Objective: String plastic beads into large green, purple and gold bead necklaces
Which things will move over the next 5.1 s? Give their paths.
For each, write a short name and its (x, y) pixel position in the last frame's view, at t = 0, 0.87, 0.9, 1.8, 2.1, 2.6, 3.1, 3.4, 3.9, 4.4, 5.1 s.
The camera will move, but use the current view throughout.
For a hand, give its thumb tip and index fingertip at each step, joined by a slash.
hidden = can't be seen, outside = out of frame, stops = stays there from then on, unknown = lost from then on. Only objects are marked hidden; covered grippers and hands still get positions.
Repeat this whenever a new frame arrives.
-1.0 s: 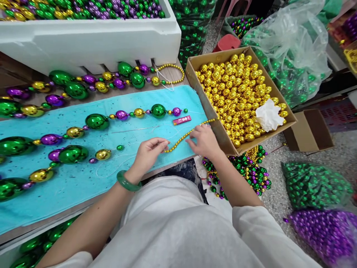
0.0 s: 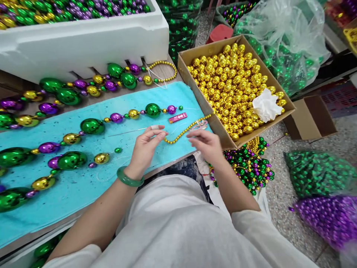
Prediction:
strand of small gold beads: (189, 128) (191, 125) (191, 125) (185, 125) (184, 126) (187, 121) (174, 133) (177, 132) (189, 123) stops
thin white string: (167, 133) (174, 145) (174, 145) (156, 130) (157, 130) (158, 130) (166, 127) (170, 127) (166, 128) (165, 125) (169, 129)
left hand: (165, 134)/(166, 134) (178, 127)/(178, 128) (178, 127)/(178, 128) (157, 129)/(158, 130) (157, 130)/(158, 131) (161, 131)/(162, 133) (163, 131)/(165, 131) (168, 133)/(168, 133) (167, 125)/(166, 126) (166, 124)/(165, 125) (171, 130)/(171, 133)
right hand: (190, 140)/(188, 138) (176, 145)/(178, 147) (177, 144)/(178, 147) (156, 131)/(160, 135) (154, 133)/(159, 137) (158, 130)/(160, 131) (170, 121)/(172, 124) (174, 118)/(176, 122) (168, 130)/(167, 134) (165, 126)/(170, 129) (167, 126)/(171, 130)

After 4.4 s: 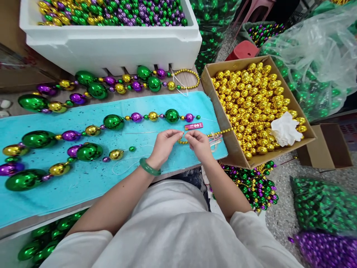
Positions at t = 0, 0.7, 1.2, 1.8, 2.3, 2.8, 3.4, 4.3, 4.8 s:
strand of small gold beads: (209, 136) (210, 136) (209, 136) (209, 136) (211, 135) (194, 141) (192, 136) (185, 141) (150, 152)
thin white string: (184, 134) (186, 138) (185, 135) (184, 134) (185, 137) (189, 134) (160, 137) (201, 136) (207, 136)
left hand: (186, 134)/(183, 134) (190, 140)/(187, 142) (187, 136)/(184, 140) (185, 134)/(183, 135) (188, 138)/(184, 138) (187, 138)/(184, 141) (162, 136)/(159, 137) (172, 138)/(174, 135) (207, 137)/(203, 143)
right hand: (184, 135)/(187, 138) (185, 135)/(187, 139) (186, 134)/(187, 137) (186, 136)/(182, 135) (186, 136)/(186, 138) (196, 129)/(195, 133) (212, 136)/(206, 134) (203, 137)/(197, 135) (211, 131)/(210, 134)

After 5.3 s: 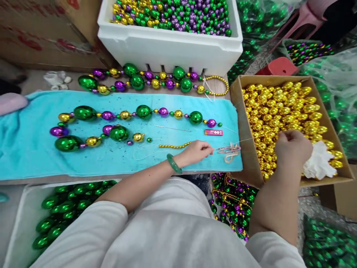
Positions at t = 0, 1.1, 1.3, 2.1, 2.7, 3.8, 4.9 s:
strand of small gold beads: (177, 147) (177, 147) (177, 147) (186, 146) (186, 143) (184, 145) (190, 145)
thin white string: (243, 141) (223, 147) (222, 148) (143, 144) (220, 144) stops
left hand: (214, 149)/(211, 156) (160, 143)/(162, 145) (157, 141)/(160, 144) (115, 142)/(117, 144) (151, 140)/(155, 140) (152, 148)/(155, 145) (163, 146)/(164, 144)
right hand: (279, 132)/(277, 133) (239, 142)/(243, 145) (236, 140)/(238, 143) (229, 146)/(228, 147) (224, 144)/(224, 146) (227, 144)/(228, 147) (227, 144)/(226, 146)

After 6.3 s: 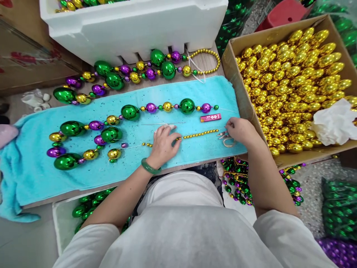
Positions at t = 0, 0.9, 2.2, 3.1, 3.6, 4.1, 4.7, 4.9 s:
strand of small gold beads: (187, 137) (194, 136) (171, 140) (167, 144) stops
thin white string: (223, 129) (222, 128) (222, 127) (235, 124) (240, 119) (247, 126) (287, 121) (300, 125)
left hand: (180, 140)/(181, 138) (192, 138)/(193, 135) (199, 134)/(199, 133) (248, 124)/(234, 128) (231, 119)/(214, 125) (219, 131)/(213, 134) (264, 128)/(271, 122) (272, 133)/(269, 139)
right hand: (227, 126)/(227, 128) (228, 126)/(226, 127) (229, 126)/(226, 127) (227, 138)/(219, 137) (257, 129)/(251, 126) (283, 126)/(278, 129) (318, 112)/(317, 116) outside

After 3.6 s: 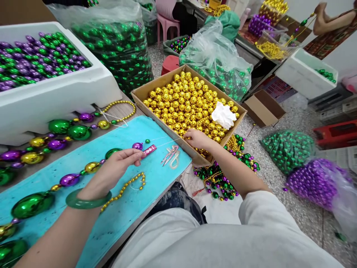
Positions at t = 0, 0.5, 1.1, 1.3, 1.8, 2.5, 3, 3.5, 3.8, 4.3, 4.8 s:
small scissors with pale handles: (171, 157) (171, 157) (171, 157) (171, 157) (171, 157) (165, 162) (166, 173) (163, 170) stops
thin white string: (165, 144) (169, 148) (179, 137) (183, 138) (167, 144) (160, 146) (160, 147) (160, 147) (153, 154) (119, 162) (51, 196)
left hand: (146, 153)/(139, 163) (151, 163)/(151, 167) (171, 148)/(176, 140) (175, 149)/(179, 153) (154, 158)/(154, 162) (147, 157)/(149, 159) (146, 158)/(149, 158) (147, 160)/(151, 159) (148, 161)/(153, 163) (100, 167)/(108, 167) (38, 187)/(52, 181)
right hand: (186, 141)/(183, 141) (189, 136)/(189, 139) (185, 127)/(187, 129) (193, 112)/(193, 115) (185, 135)/(185, 136) (160, 167)/(158, 165) (152, 162)/(151, 165) (152, 161)/(152, 165) (152, 160)/(152, 164) (132, 167)/(131, 160) (20, 202)/(11, 205)

